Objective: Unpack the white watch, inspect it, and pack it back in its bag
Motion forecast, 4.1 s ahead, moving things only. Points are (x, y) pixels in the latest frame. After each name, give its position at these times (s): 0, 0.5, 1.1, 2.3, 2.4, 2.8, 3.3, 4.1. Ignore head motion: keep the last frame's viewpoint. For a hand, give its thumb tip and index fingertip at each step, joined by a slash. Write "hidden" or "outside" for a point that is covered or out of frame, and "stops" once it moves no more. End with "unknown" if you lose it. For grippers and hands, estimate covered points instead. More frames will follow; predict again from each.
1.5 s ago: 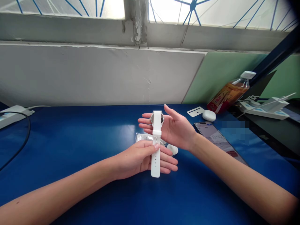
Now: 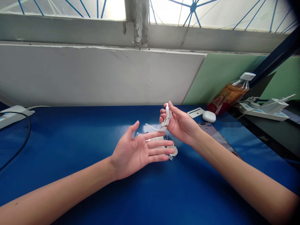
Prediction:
white wristwatch: (166, 117) (159, 124) (156, 128) (157, 130) (157, 131) (160, 132) (155, 126) (163, 138)
left hand: (143, 121)/(167, 133) (163, 141)/(169, 140) (162, 135)/(170, 145) (160, 138)/(169, 148) (160, 139)/(169, 150) (164, 140)/(173, 154) (150, 134)/(154, 128) (156, 147)/(160, 133)
right hand: (168, 102)/(166, 105) (161, 110)/(151, 114) (155, 116)/(147, 115) (168, 103)/(145, 117) (168, 103)/(145, 117) (164, 105)/(146, 118) (179, 128)/(175, 110) (171, 144)/(165, 139)

